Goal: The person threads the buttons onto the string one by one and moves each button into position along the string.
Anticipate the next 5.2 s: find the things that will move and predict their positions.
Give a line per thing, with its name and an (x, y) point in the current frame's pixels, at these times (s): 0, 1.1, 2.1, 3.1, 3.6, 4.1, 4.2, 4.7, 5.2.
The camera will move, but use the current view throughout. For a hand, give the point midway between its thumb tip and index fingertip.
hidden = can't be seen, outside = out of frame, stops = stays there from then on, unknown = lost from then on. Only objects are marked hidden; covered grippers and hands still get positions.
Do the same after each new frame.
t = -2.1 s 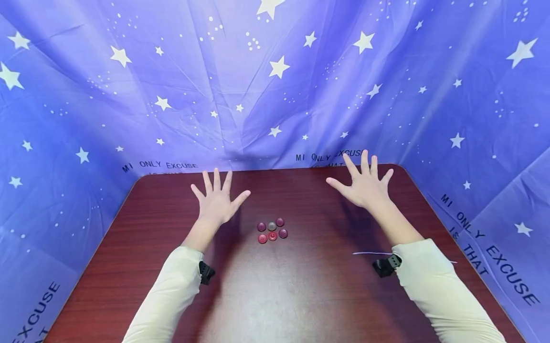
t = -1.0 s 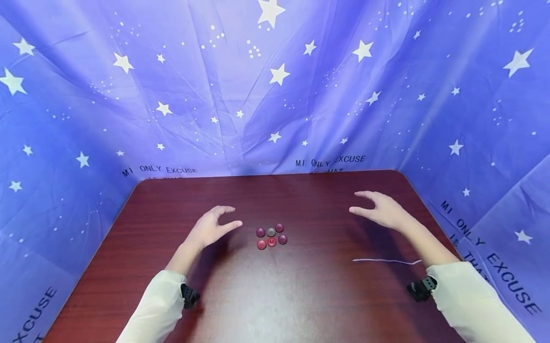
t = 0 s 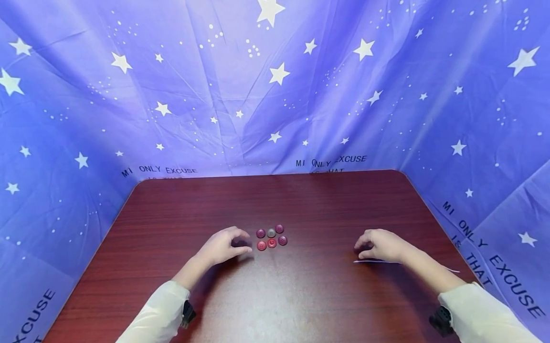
thin pale purple string: (387, 262) (422, 266) (417, 271) (312, 248) (306, 245) (302, 242) (301, 241) (296, 237) (293, 236)
red button: (261, 246) (261, 246) (261, 246) (261, 245) (258, 243) (259, 241) (259, 240) (262, 237) (267, 235)
left hand: (253, 246) (260, 249) (268, 249) (267, 250) (265, 248) (265, 243) (265, 243) (268, 239) (273, 239)
right hand: (363, 256) (360, 262) (345, 251) (324, 245) (317, 242) (314, 241) (314, 240) (310, 237) (307, 236)

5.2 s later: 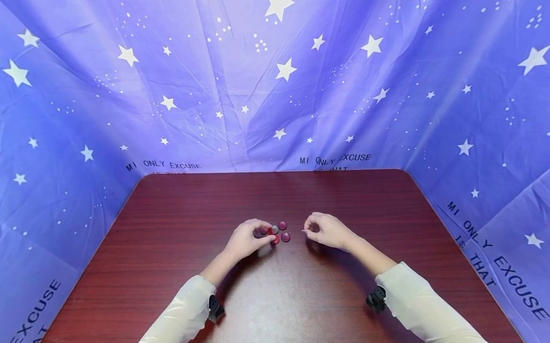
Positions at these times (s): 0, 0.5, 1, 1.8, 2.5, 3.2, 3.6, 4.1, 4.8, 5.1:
thin pale purple string: (304, 231) (299, 228) (296, 229) (291, 230) (290, 231) (289, 232) (289, 232) (288, 232) (311, 247) (312, 247)
red button: (271, 232) (274, 231) (278, 232) (284, 230) stops
left hand: (277, 235) (280, 234) (283, 234) (288, 232) stops
right hand: (311, 233) (305, 231) (302, 232) (298, 233) (296, 234) (295, 235) (293, 235) (293, 234) (292, 231) (291, 230)

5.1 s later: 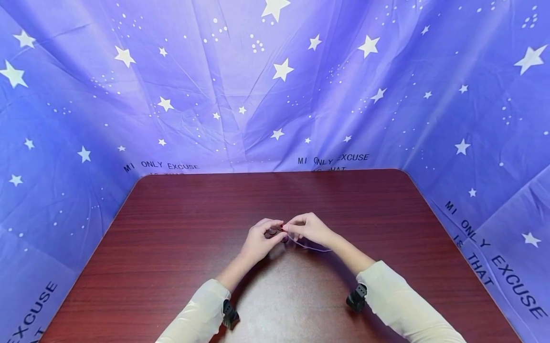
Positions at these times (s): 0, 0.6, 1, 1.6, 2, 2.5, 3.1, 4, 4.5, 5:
thin pale purple string: (309, 248) (309, 248) (308, 249) (310, 247) (314, 249) (316, 248) (318, 247) (318, 241) (319, 239) (318, 235)
red button: (283, 228) (284, 228) (285, 228) (283, 228) (284, 230) (288, 230) (295, 229) (305, 224) (308, 223) (311, 223)
left hand: (289, 230) (288, 231) (288, 233) (285, 232) (286, 234) (285, 234) (283, 236) stops
right hand: (288, 230) (290, 231) (291, 232) (288, 233) (287, 234) (292, 233) (298, 231) (307, 226) (311, 226) (315, 226)

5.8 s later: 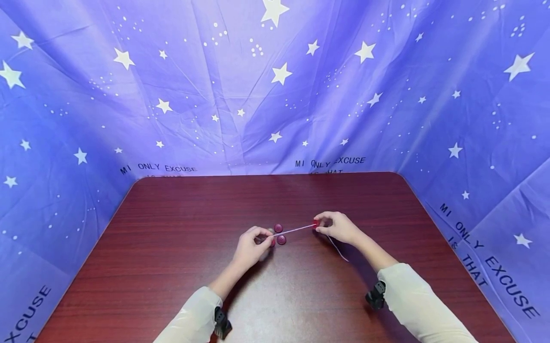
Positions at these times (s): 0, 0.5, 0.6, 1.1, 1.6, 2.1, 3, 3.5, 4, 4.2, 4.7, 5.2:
thin pale purple string: (309, 227) (311, 225) (311, 226) (311, 227) (311, 227) (311, 230) (312, 232) (312, 236) (312, 235) (312, 235) (303, 237) (329, 232)
red button: (316, 224) (320, 223) (321, 223) (327, 223) (332, 222) (336, 224) (339, 228) (337, 229) hidden hidden hidden (337, 230)
right hand: (320, 227) (324, 226) (325, 226) (332, 225) (336, 224) (341, 226) (345, 228) (344, 224) (326, 221) (319, 223) (300, 228) (289, 235)

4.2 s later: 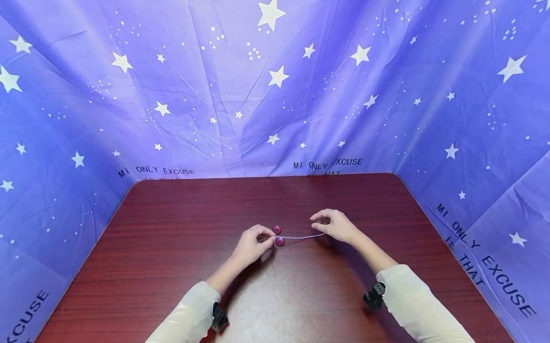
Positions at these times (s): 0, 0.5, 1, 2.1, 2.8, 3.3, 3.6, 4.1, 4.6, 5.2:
thin pale purple string: (310, 236) (301, 239) (327, 233) stops
right hand: (317, 224) (298, 229) (287, 237) (284, 240) (287, 238) stops

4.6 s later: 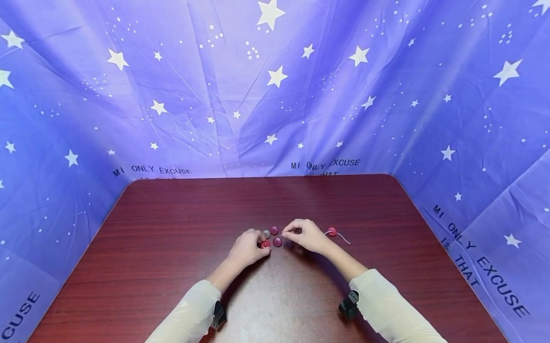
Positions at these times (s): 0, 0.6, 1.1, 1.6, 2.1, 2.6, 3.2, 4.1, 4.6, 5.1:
red button: (266, 244) (262, 241) (266, 237) (268, 233) (269, 232) (273, 231) (276, 231) stops
left hand: (269, 249) (269, 244) (271, 242) (272, 237) (274, 236) (277, 234) (279, 233) stops

